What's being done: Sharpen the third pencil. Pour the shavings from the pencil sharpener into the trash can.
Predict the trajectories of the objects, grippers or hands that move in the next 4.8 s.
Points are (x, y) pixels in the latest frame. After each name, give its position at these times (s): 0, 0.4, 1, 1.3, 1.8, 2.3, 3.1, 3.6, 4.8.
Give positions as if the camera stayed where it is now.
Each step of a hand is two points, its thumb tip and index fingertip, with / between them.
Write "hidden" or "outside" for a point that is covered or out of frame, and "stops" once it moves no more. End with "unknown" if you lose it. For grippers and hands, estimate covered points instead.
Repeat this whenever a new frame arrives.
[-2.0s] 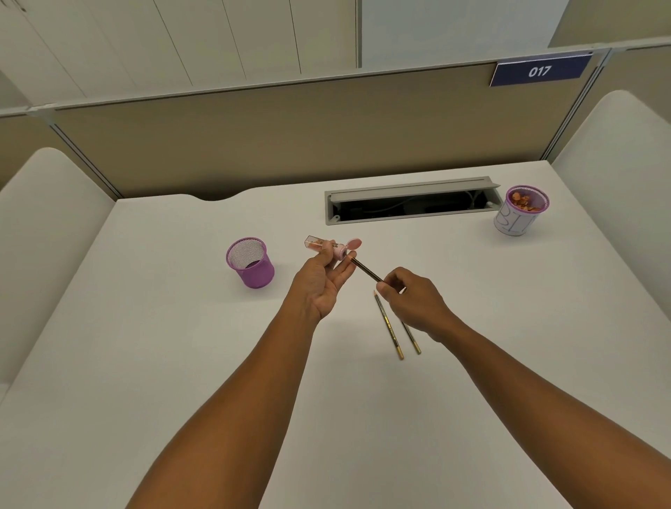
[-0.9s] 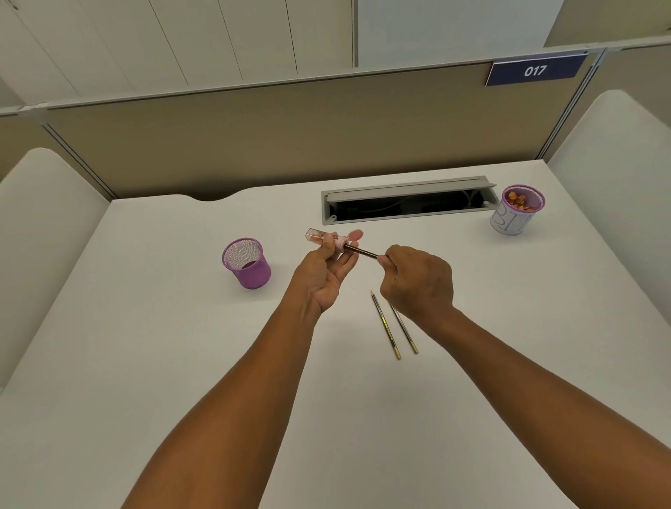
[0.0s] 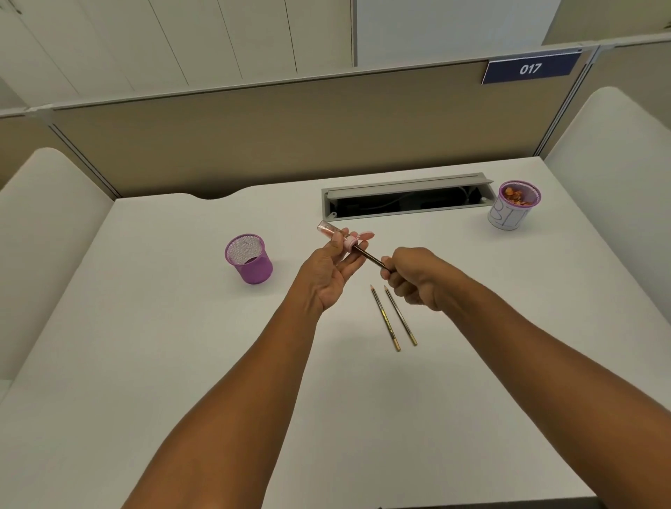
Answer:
black and gold pencil: (375, 260) (374, 258) (366, 289) (364, 303) (360, 312) (361, 314) (365, 326) stops
pink pencil sharpener: (349, 242) (334, 241) (322, 260) (321, 271) (320, 276) (321, 276) (335, 266) (353, 252) (395, 228)
clear sharpener shavings container: (329, 230) (310, 236) (299, 257) (299, 268) (298, 273) (301, 271) (319, 264) hidden hidden
left hand: (342, 234)/(351, 234) (324, 237)/(335, 236) (314, 255)/(325, 256) (314, 267)/(323, 270) (314, 272)/(320, 277) (315, 272)/(322, 275) (329, 259)/(336, 263) (346, 246)/(361, 253) (396, 212)/(405, 232)
right hand: (389, 263)/(383, 275) (390, 259)/(385, 281) (381, 313)/(373, 307) (373, 324)/(373, 321) (368, 333)/(367, 329) (369, 333)/(369, 329) (352, 281)/(361, 273) (353, 249)/(363, 236) (386, 238)/(403, 209)

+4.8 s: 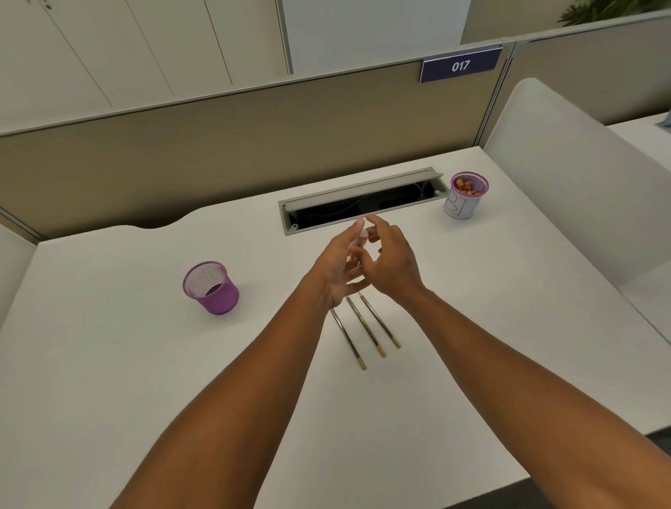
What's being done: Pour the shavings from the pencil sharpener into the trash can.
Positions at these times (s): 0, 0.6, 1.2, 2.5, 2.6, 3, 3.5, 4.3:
pink pencil sharpener: (364, 236) (390, 229) (435, 210) hidden hidden hidden (478, 165) (465, 165)
clear sharpener shavings container: hidden (393, 219) hidden hidden hidden hidden (487, 171) (489, 170)
left hand: (363, 220)/(375, 239) (396, 210)/(405, 233) (444, 201)/(429, 205) (487, 146)/(470, 166) (491, 149)/(476, 165) (489, 155)/(468, 172) (480, 149)/(468, 164) (474, 163)/(467, 164)
right hand: (356, 247)/(368, 215) (384, 232)/(388, 220) (434, 221)/(430, 211) (485, 166)/(474, 170) (489, 164)/(477, 173) (491, 167)/(478, 175) (490, 171)/(484, 171) (493, 166)/(492, 158)

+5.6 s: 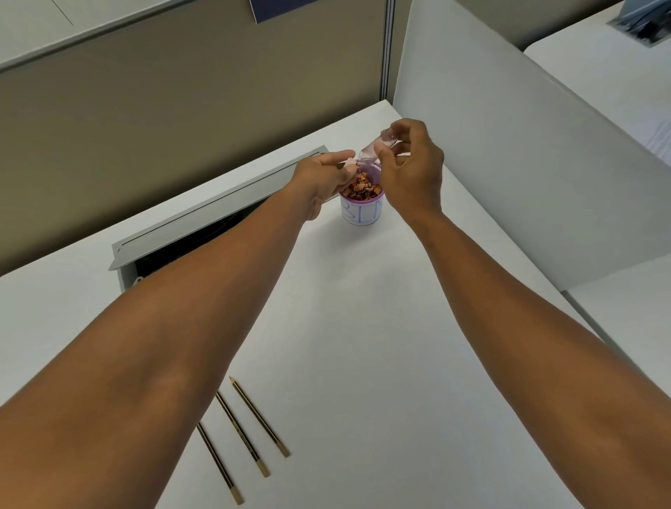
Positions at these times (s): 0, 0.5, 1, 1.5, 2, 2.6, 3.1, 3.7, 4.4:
pink pencil sharpener: (350, 163) (347, 171) (346, 172) (343, 168) (340, 163) (343, 164) (342, 171) (299, 176) (199, 227)
clear sharpener shavings container: (379, 146) (384, 163) (373, 166) (377, 158) (365, 162) (369, 168) (374, 170) (333, 201) (233, 243)
left hand: (352, 172)/(355, 158) (351, 177)/(353, 162) (350, 177)/(352, 162) (344, 167)/(348, 172) (340, 160)/(350, 174) (342, 159)/(351, 176) (344, 170)/(347, 174) (292, 179)/(304, 170) (202, 234)/(213, 213)
right hand: (381, 144)/(391, 130) (382, 156)/(393, 143) (372, 161)/(381, 148) (380, 156)/(394, 143) (370, 161)/(383, 152) (374, 166)/(392, 162) (382, 176)/(392, 161) (346, 214)/(354, 200) (246, 265)/(260, 245)

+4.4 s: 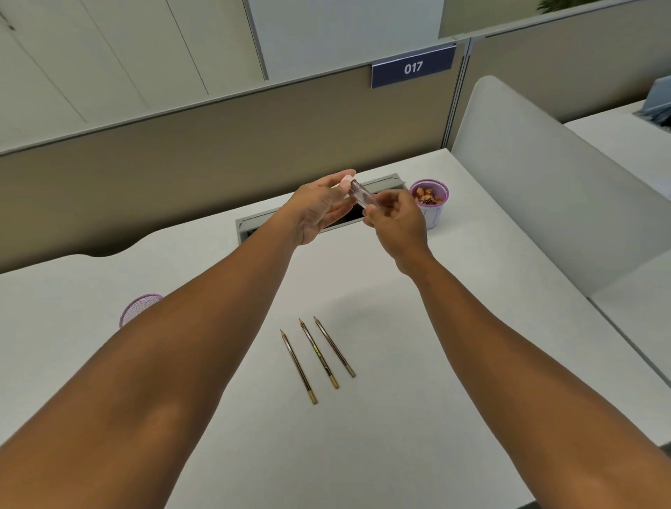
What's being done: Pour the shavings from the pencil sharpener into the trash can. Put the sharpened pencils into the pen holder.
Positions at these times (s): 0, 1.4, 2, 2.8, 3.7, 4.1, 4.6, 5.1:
pink pencil sharpener: (347, 183) (335, 262) (335, 258) (330, 255) (335, 282) (344, 297) (346, 303) (345, 302)
clear sharpener shavings container: (363, 195) (340, 283) (342, 279) hidden (342, 292) (351, 306) (355, 312) (356, 313)
left hand: (349, 185)/(355, 177) (340, 274)/(343, 258) (338, 266)/(341, 248) (335, 265)/(340, 244) (295, 281)/(289, 272) (260, 323)/(244, 310) (250, 341)/(225, 328) (250, 343)/(226, 329)
right hand: (369, 209)/(377, 200) (337, 259)/(324, 279) (342, 243)/(325, 278) (330, 248)/(331, 277) (341, 296)/(345, 285) (351, 310)/(353, 304) (352, 316)/(357, 309) (322, 326)/(326, 319)

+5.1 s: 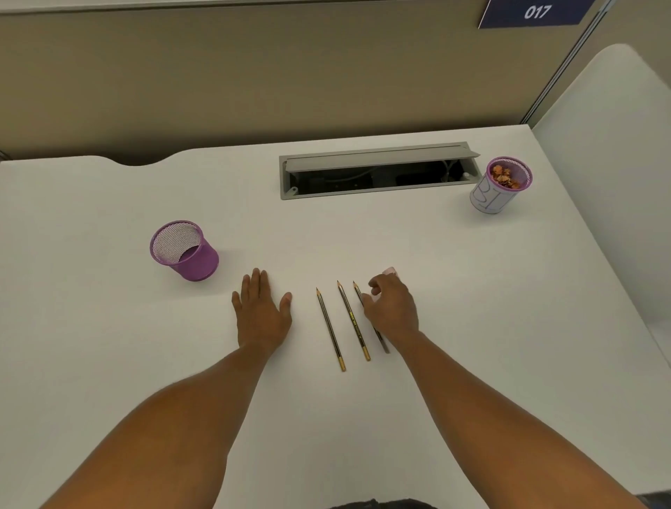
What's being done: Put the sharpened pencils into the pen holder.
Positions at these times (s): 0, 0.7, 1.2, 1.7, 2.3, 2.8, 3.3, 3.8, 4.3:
black and gold pencil: (353, 320) (353, 320) (353, 320) (353, 320) (353, 320) (353, 320) (353, 320) (352, 327) (250, 244)
black and gold pencil: (374, 324) (373, 323) (239, 213) (181, 233) (182, 252) (187, 250) stops
right hand: (365, 295)/(370, 288) (352, 287)/(357, 280) (250, 183)/(247, 179) (195, 213)/(191, 210) (204, 239)/(201, 230) (264, 254)/(262, 245) (328, 281)/(325, 270) (345, 294)/(343, 292) (251, 213)/(252, 212)

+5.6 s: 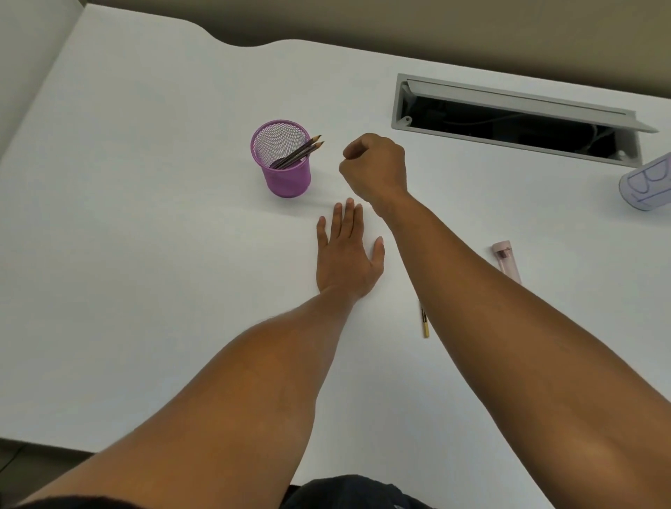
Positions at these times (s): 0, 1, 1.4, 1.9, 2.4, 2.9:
black and gold pencil: (424, 316) (434, 300) (435, 293) (375, 147) (298, 115) (286, 149)
right hand: (350, 166)/(344, 152) (421, 254)/(423, 248) (420, 244)/(418, 237) (381, 95)/(384, 88) (332, 77)/(331, 75) (321, 134)/(319, 131)

